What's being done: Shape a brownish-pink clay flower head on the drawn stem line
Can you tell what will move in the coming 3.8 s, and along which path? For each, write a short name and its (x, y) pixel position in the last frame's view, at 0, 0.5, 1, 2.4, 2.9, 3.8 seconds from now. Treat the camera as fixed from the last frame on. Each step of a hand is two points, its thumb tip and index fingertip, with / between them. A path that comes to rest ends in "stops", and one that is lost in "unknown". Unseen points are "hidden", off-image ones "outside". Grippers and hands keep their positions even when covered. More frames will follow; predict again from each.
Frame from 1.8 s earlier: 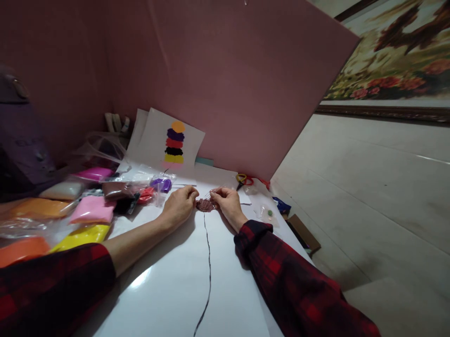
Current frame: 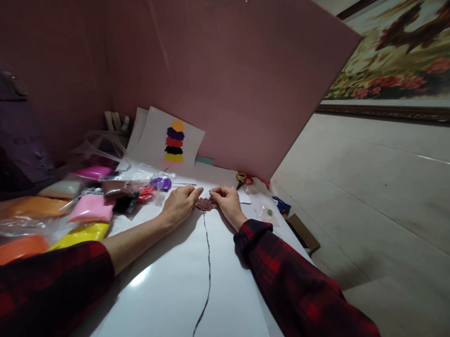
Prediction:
left hand: (202, 188)/(195, 204) (203, 188)/(195, 204) (200, 192)/(197, 202) (200, 196)/(197, 198) (204, 190)/(196, 203) (200, 198)/(199, 197)

